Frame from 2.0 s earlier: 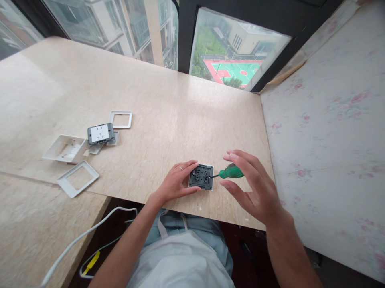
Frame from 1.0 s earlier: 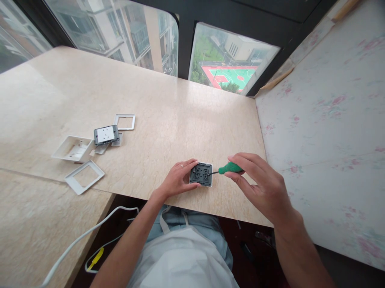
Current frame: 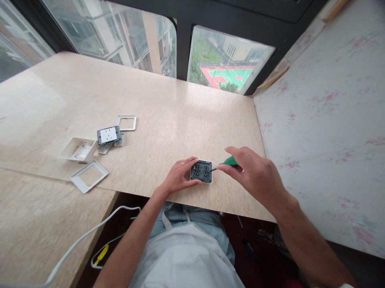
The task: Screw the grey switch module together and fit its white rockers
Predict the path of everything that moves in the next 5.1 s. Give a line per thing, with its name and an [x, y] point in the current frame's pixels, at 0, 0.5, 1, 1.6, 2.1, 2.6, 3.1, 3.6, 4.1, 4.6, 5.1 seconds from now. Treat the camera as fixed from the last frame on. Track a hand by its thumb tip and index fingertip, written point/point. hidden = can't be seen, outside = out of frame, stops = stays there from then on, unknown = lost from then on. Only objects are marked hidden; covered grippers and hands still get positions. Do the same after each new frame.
right hand: [220, 167]/[225, 152] [227, 168]/[222, 153] [229, 170]/[221, 146] [233, 169]/[222, 154] [219, 170]/[225, 155] [227, 169]/[226, 153] [236, 168]/[226, 149] [223, 167]/[226, 154] [226, 167]/[225, 149] [236, 168]/[227, 148] [223, 168]/[229, 154]

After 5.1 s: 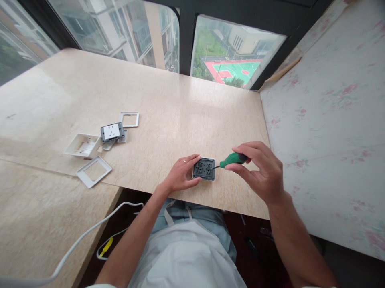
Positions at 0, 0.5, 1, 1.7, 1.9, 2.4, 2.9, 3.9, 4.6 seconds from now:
right hand: [225, 166]/[232, 152] [241, 166]/[233, 144] [236, 167]/[233, 149] [224, 172]/[243, 159] [225, 168]/[237, 150] [237, 166]/[233, 149] [228, 168]/[233, 149] [224, 167]/[229, 150] [221, 168]/[233, 153]

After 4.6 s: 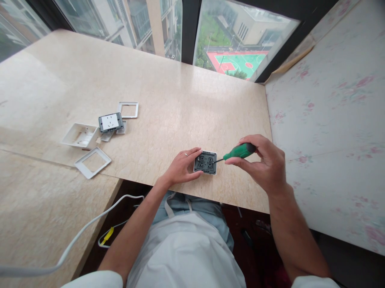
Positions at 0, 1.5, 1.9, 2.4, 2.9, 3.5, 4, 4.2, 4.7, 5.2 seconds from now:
right hand: [225, 161]/[239, 146] [231, 159]/[239, 148] [228, 159]/[240, 150] [227, 154]/[248, 152] [227, 153]/[246, 151] [231, 156]/[233, 150] [239, 159]/[227, 150] [240, 161]/[226, 154] [231, 155]/[231, 143] [230, 156]/[232, 144]

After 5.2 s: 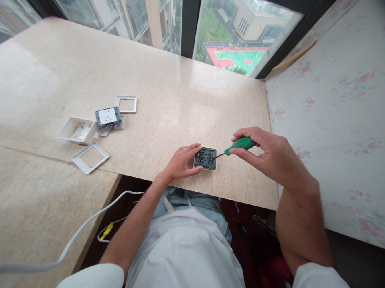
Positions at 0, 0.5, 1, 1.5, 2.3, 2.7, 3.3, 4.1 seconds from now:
green-handled screwdriver: [235, 146] [251, 148] [244, 151] [225, 145] [191, 137] stops
left hand: [201, 168]/[203, 147] [201, 168]/[204, 147] [202, 169]/[202, 145] [206, 161]/[200, 139] [198, 148]/[193, 131] [196, 145]/[192, 128] stops
right hand: [231, 151]/[233, 139] [254, 151]/[276, 129] [248, 151]/[262, 134] [216, 153]/[231, 132] [214, 162]/[220, 137] [206, 176]/[214, 147] [203, 169]/[203, 151] [203, 170]/[205, 148]

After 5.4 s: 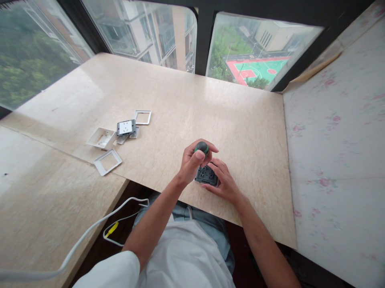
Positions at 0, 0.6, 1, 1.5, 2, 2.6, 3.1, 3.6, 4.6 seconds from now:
green-handled screwdriver: [203, 151] [205, 155] [200, 162] [201, 158] [205, 155] [205, 159] stops
left hand: [199, 153]/[215, 153] [200, 145]/[217, 149] [190, 147]/[209, 156] [196, 143]/[212, 154] [217, 164]/[210, 151] [202, 138]/[216, 151] [205, 140]/[221, 145] [211, 153]/[217, 150] [203, 140]/[219, 150]

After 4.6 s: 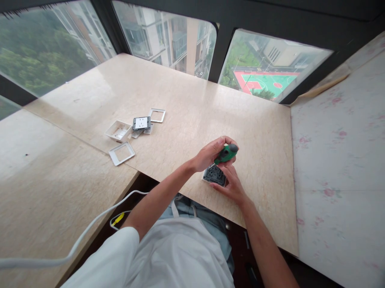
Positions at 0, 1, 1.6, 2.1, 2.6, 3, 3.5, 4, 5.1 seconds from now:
left hand: [224, 138]/[234, 149] [225, 138]/[228, 147] [221, 145]/[223, 145] [218, 136]/[231, 148] [219, 129]/[226, 159] [222, 146]/[224, 151] [216, 143]/[228, 154] [224, 132]/[226, 164] [233, 145]/[228, 168]

